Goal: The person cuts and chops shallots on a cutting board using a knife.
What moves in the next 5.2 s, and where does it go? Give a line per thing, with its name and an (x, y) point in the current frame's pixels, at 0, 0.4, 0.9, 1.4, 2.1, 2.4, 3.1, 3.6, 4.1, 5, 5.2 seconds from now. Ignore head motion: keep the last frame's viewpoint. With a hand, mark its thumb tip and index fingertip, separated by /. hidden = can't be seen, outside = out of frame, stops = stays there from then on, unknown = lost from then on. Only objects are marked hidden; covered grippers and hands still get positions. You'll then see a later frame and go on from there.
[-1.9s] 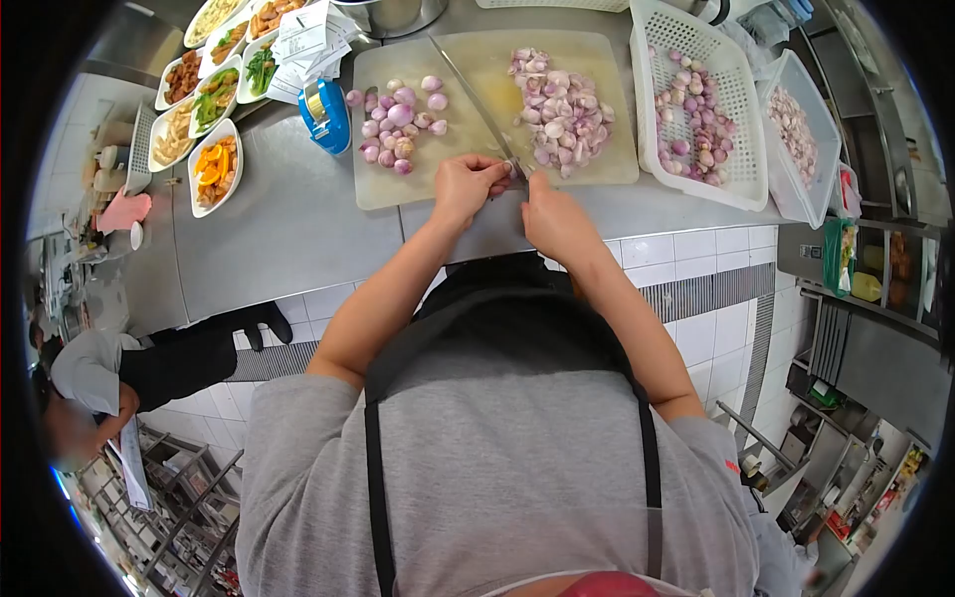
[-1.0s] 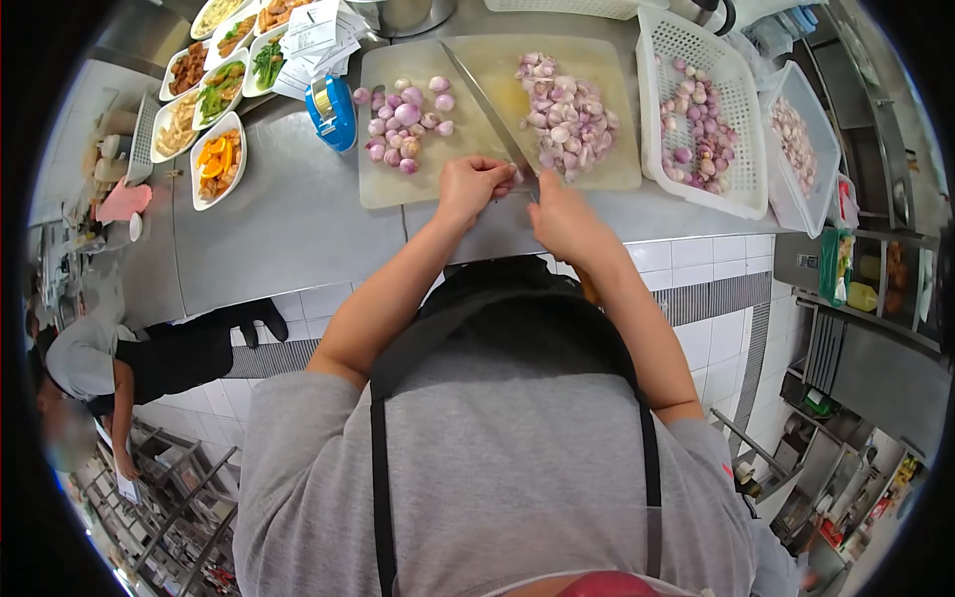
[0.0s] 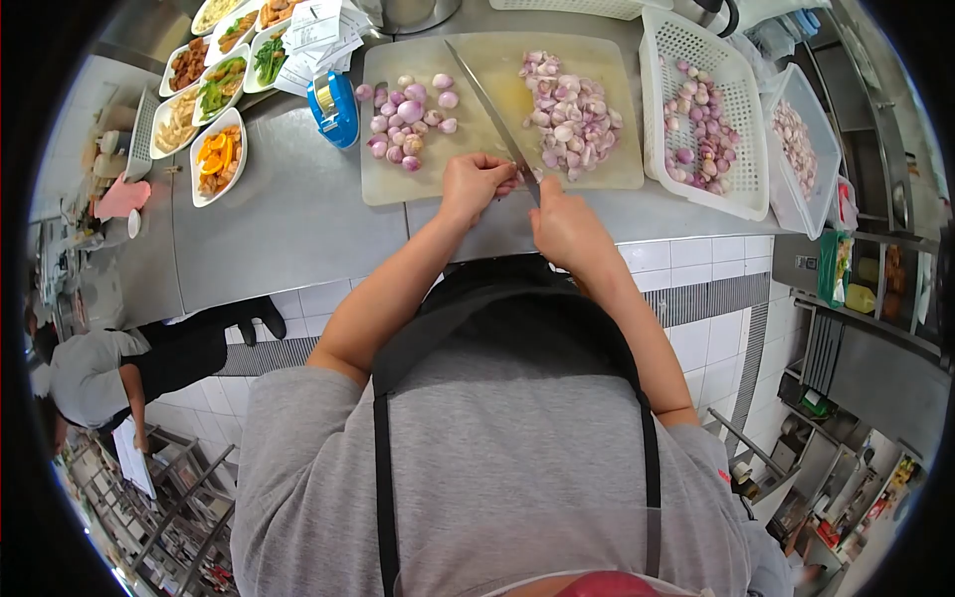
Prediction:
long knife with yellow handle: (516, 154) (511, 149) (536, 154) (597, 145) (617, 141) (588, 148) (562, 156) (559, 156) (538, 163) (526, 153) (533, 155)
peeled pink shallot: (518, 175) (517, 173) (508, 144) (546, 159) hidden hidden hidden hidden hidden hidden hidden
peeled purple shallot: (448, 100) (448, 100) (448, 100) (448, 100) (448, 100) (441, 81) (495, 154) (497, 160) (513, 167) stops
left hand: (514, 162)/(511, 163) (513, 161)/(512, 165) (512, 150)/(506, 133) (539, 167)/(549, 154) (553, 158)/(569, 154) (454, 71)/(451, 55) (501, 160)/(505, 139) (498, 166)/(500, 146) (515, 161)/(512, 157) (520, 165)/(516, 151) (523, 171)/(514, 148)
right hand: (539, 208)/(549, 192) (535, 208)/(546, 185) (551, 191)/(560, 180) (607, 188)/(618, 185) (619, 192)/(637, 196) (598, 200)/(612, 195) (568, 197)/(583, 188) (564, 199)/(579, 186) (549, 202)/(562, 192) (536, 190)/(548, 172) (545, 194)/(556, 178)

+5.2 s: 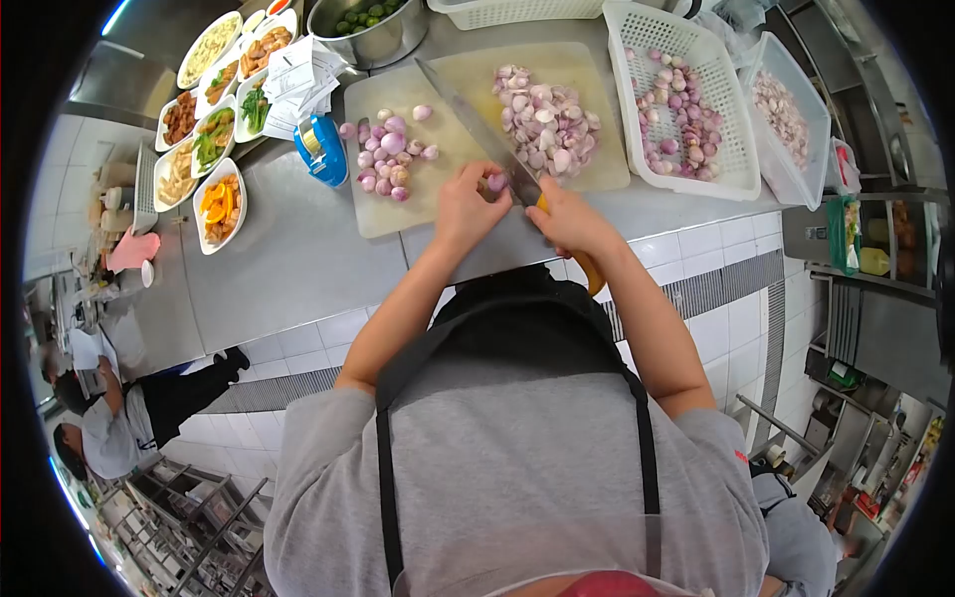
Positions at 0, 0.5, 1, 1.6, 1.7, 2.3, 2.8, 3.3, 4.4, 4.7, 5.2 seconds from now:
long knife with yellow handle: (513, 170) (504, 172) (503, 174) (498, 173) (498, 171) (500, 175) (495, 172) (492, 173) (492, 174) (498, 183) (488, 176)
left hand: (506, 187)/(494, 166) (491, 181)/(488, 178) (491, 182)/(488, 177) (491, 183)/(487, 180) (490, 187)/(486, 181) (490, 184)/(492, 174) (491, 186)/(483, 185) (495, 181)/(493, 184) stops
right hand: (529, 207)/(540, 190) (522, 212)/(534, 190) (527, 209)/(531, 192) (517, 214)/(527, 185) (516, 215)/(528, 186) (519, 210)/(528, 181) (514, 212)/(524, 187) (529, 221)/(530, 201) (518, 215)/(526, 192) (520, 219)/(530, 195) (517, 219)/(521, 202)

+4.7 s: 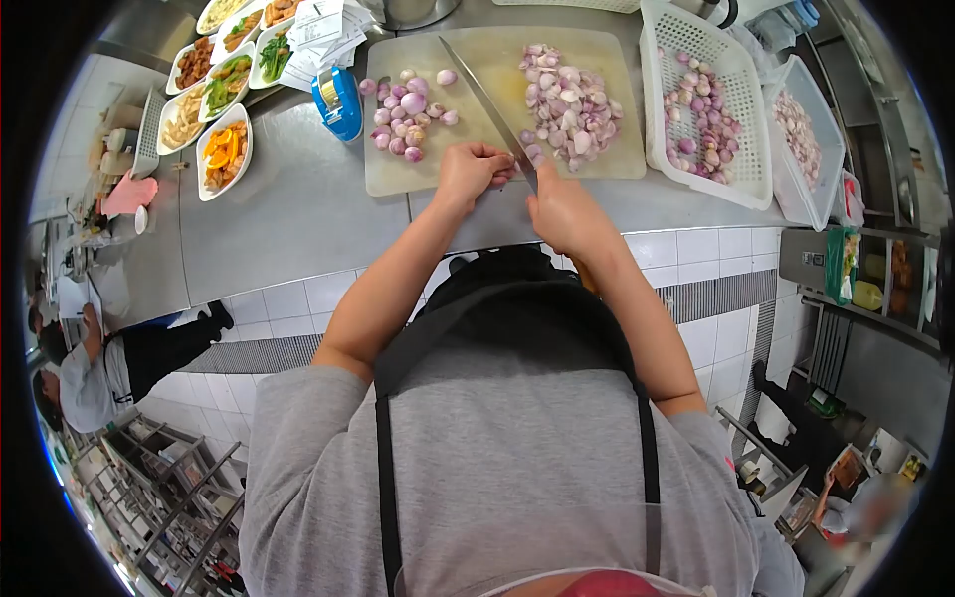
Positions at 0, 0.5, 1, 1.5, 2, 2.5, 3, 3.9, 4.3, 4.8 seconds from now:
long knife with yellow handle: (518, 154) (507, 147) (579, 117) (585, 126) (575, 126) (577, 129) (578, 128) (607, 118) (567, 138) (519, 165)
peeled purple shallot: (512, 166) (511, 165) (529, 140) hidden hidden hidden hidden hidden hidden hidden
left hand: (511, 153)/(509, 154) (510, 155)/(508, 155) (533, 142)/(530, 125) (529, 124)/(529, 107) (535, 133)/(531, 125) (532, 132)/(530, 124) (536, 127)/(535, 117) (554, 106)/(555, 94) (507, 141)/(504, 132) (494, 149)/(495, 149)
right hand: (536, 193)/(548, 171) (531, 193)/(537, 178) (589, 159)/(602, 157) (591, 167)/(610, 168) (584, 173)/(598, 166) (588, 174)/(606, 177) (590, 175)/(606, 174) (612, 175)/(627, 175) (575, 190)/(591, 186) (536, 210)/(552, 197)

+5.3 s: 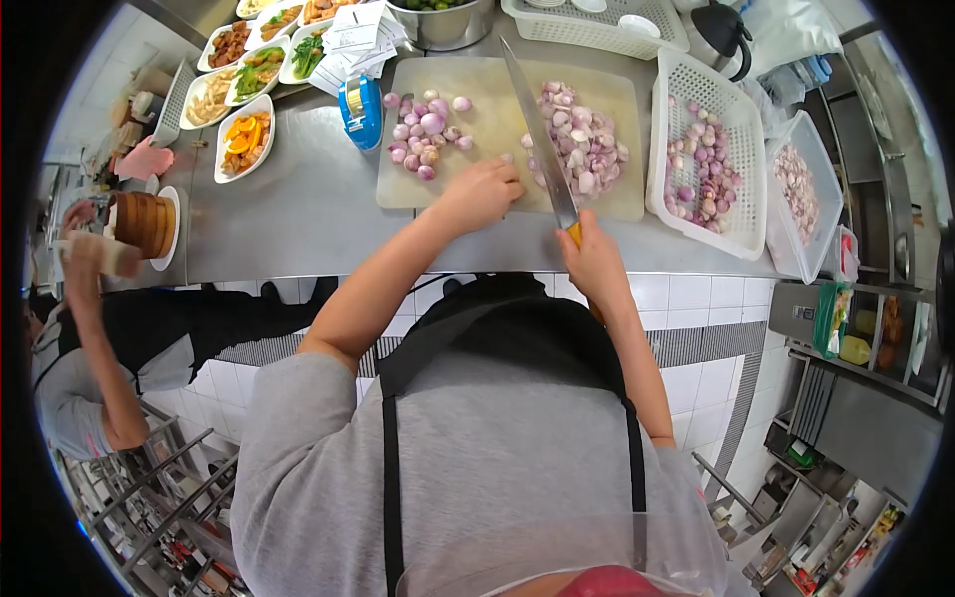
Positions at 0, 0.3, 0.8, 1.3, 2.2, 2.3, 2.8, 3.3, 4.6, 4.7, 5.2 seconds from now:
long knife with yellow handle: (555, 179) (523, 191) (532, 186) (530, 187) (519, 178) (522, 174) (557, 184) (559, 185) (525, 171) (528, 173) (535, 184)
small peeled purple shallot: (466, 143) (466, 143) (466, 143) (466, 143) (466, 143) (466, 143) (466, 143) (476, 134) (517, 178) (517, 181) (519, 189)
left hand: (504, 190)/(520, 183) (474, 175)/(471, 171) (502, 166)/(493, 161) (513, 168)/(513, 165) (452, 153)/(454, 138) (448, 154)/(449, 143) (504, 157)/(513, 140) (484, 150)/(490, 139) (520, 180)/(517, 172) (526, 183)/(522, 172) (518, 192)/(515, 181)
right hand: (559, 229)/(575, 225) (531, 240)/(543, 237) (539, 231)/(556, 219) (540, 237)/(556, 226) (522, 228)/(534, 230) (523, 225)/(535, 227) (552, 233)/(567, 231) (562, 230)/(579, 224) (541, 229)/(549, 213) stops

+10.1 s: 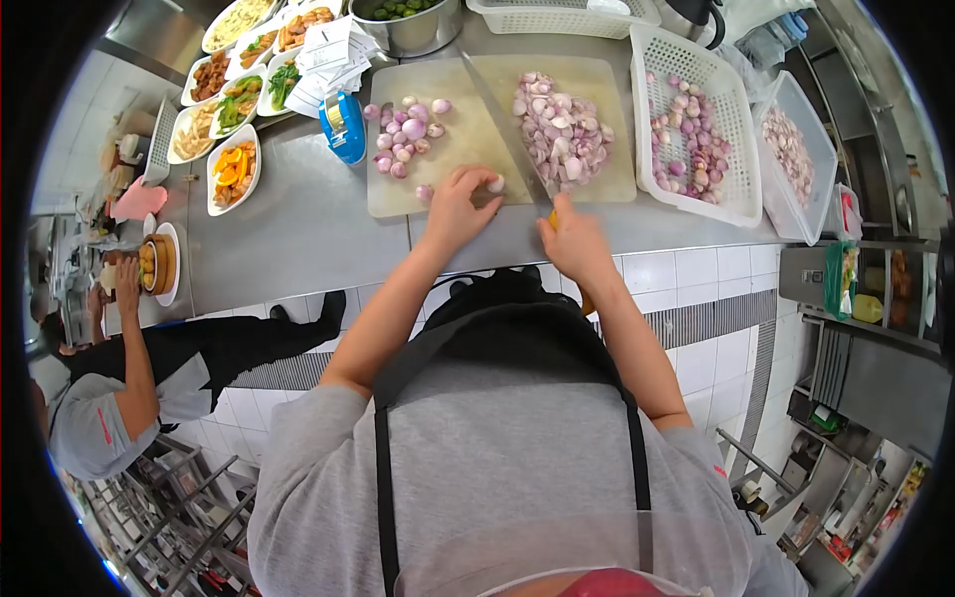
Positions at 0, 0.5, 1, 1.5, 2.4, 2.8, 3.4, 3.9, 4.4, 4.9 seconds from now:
long knife with yellow handle: (531, 179) (515, 181) (518, 180) (521, 180) (498, 170) (505, 174) (512, 175) (509, 172) (510, 176) (497, 165)
right hand: (542, 218)/(558, 204) (532, 225)/(547, 208) (530, 217)/(542, 200) (530, 211)/(543, 202) (514, 217)/(530, 199) (519, 214)/(531, 191) (531, 203)/(544, 187) (523, 215)/(537, 200) (530, 218)/(535, 200) (515, 215)/(525, 201)

